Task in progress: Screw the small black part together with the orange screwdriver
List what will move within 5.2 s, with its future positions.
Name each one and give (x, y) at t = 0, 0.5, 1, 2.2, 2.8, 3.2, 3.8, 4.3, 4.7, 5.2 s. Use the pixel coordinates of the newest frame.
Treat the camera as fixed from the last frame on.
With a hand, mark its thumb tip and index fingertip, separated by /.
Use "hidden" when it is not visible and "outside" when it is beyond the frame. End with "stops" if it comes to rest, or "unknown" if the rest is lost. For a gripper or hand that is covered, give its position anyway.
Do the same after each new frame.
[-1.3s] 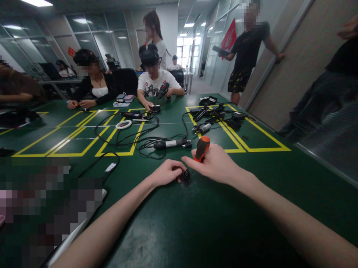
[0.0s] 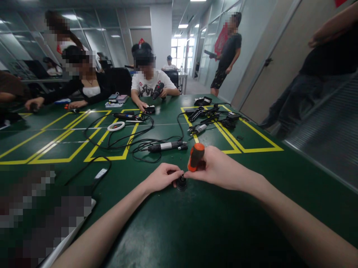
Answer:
left hand: (187, 174)/(182, 182) (182, 162)/(183, 180) (179, 159)/(182, 181) (188, 174)/(182, 181) stops
right hand: (182, 176)/(193, 177) (181, 182)/(186, 185) (184, 178)/(173, 158) (183, 166)/(183, 160) (187, 167)/(185, 151) (191, 162)/(186, 139) (204, 150)/(189, 150) (206, 147)/(192, 149) (199, 154)/(186, 149) (200, 152)/(185, 149)

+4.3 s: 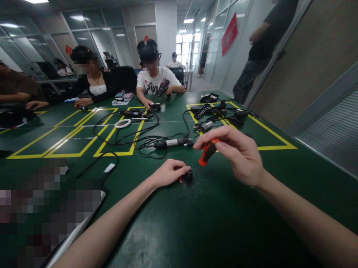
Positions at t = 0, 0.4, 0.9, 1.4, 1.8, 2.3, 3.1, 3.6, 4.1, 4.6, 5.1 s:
orange and black screwdriver: (207, 153) (204, 156) (203, 156) (217, 158) (213, 155) (213, 156) (221, 154) (216, 151) (214, 150) (219, 160) (211, 154)
left hand: (194, 168)/(187, 178) (194, 168)/(188, 178) (194, 169)/(187, 177) (193, 169)/(188, 178) (192, 170)/(187, 178) (191, 166)/(186, 178) (189, 191)/(193, 176) (189, 187)/(190, 173) stops
right hand: (215, 141)/(199, 144) (207, 148)/(193, 144) (208, 146)/(192, 144) (215, 146)/(215, 160) (212, 137)/(204, 162) (212, 138)/(206, 163) (225, 130)/(218, 160) (222, 127)/(212, 159) (221, 128)/(210, 157) (215, 134)/(216, 171) (214, 135)/(205, 164)

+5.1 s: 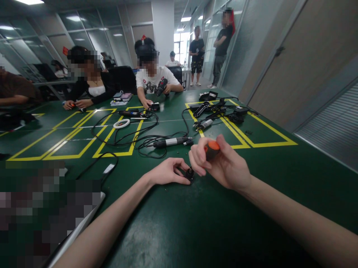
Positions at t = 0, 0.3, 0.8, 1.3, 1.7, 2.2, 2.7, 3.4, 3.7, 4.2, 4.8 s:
right hand: (213, 132)/(205, 162) (230, 133)/(211, 156) (224, 127)/(213, 150) (215, 129)/(211, 154) (213, 133)/(212, 158) (214, 135)/(209, 150) (217, 132)/(204, 154) (217, 136)/(204, 152) (209, 133)/(201, 156) (212, 132)/(202, 147) (211, 136)/(202, 150)

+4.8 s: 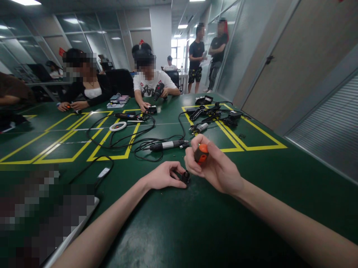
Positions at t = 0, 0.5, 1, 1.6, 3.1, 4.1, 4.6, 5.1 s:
orange and black screwdriver: (200, 155) (201, 156) (203, 156) (200, 153) (204, 154) (207, 155) stops
right hand: (206, 141)/(197, 154) (206, 141)/(196, 153) (208, 139)/(197, 153) (206, 139)/(197, 153) (208, 139)/(199, 153) (206, 135)/(201, 162) (208, 134)/(204, 163) (211, 134)/(203, 162)

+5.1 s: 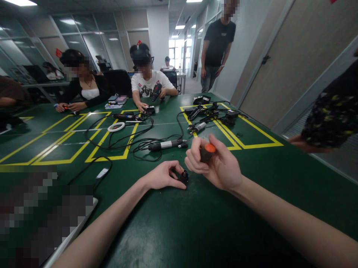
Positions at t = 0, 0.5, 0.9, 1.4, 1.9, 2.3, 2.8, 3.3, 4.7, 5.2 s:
right hand: (207, 133)/(200, 160) (209, 132)/(199, 152) (206, 129)/(197, 154) (205, 128)/(198, 156) (204, 128)/(197, 153) (202, 130)/(199, 160) (207, 133)/(197, 155) (201, 131)/(202, 165) (206, 130)/(196, 160) (212, 134)/(197, 159)

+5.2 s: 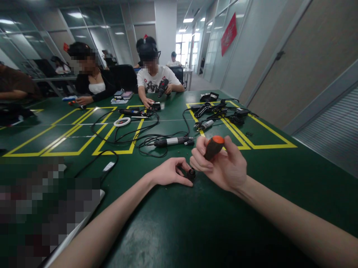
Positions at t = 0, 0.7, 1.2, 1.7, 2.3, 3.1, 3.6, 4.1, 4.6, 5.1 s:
orange and black screwdriver: (212, 149) (215, 150) (213, 148) (214, 152) (216, 150) (217, 148) (215, 149) (212, 148) (230, 133) (216, 177)
right hand: (226, 130)/(207, 156) (232, 129)/(210, 158) (219, 130)/(210, 159) (222, 130)/(208, 162) (234, 130)/(210, 159) (230, 125)/(210, 160) (232, 125)/(208, 155) (228, 133)/(206, 155) (274, 115)/(223, 143) (200, 175)/(205, 177)

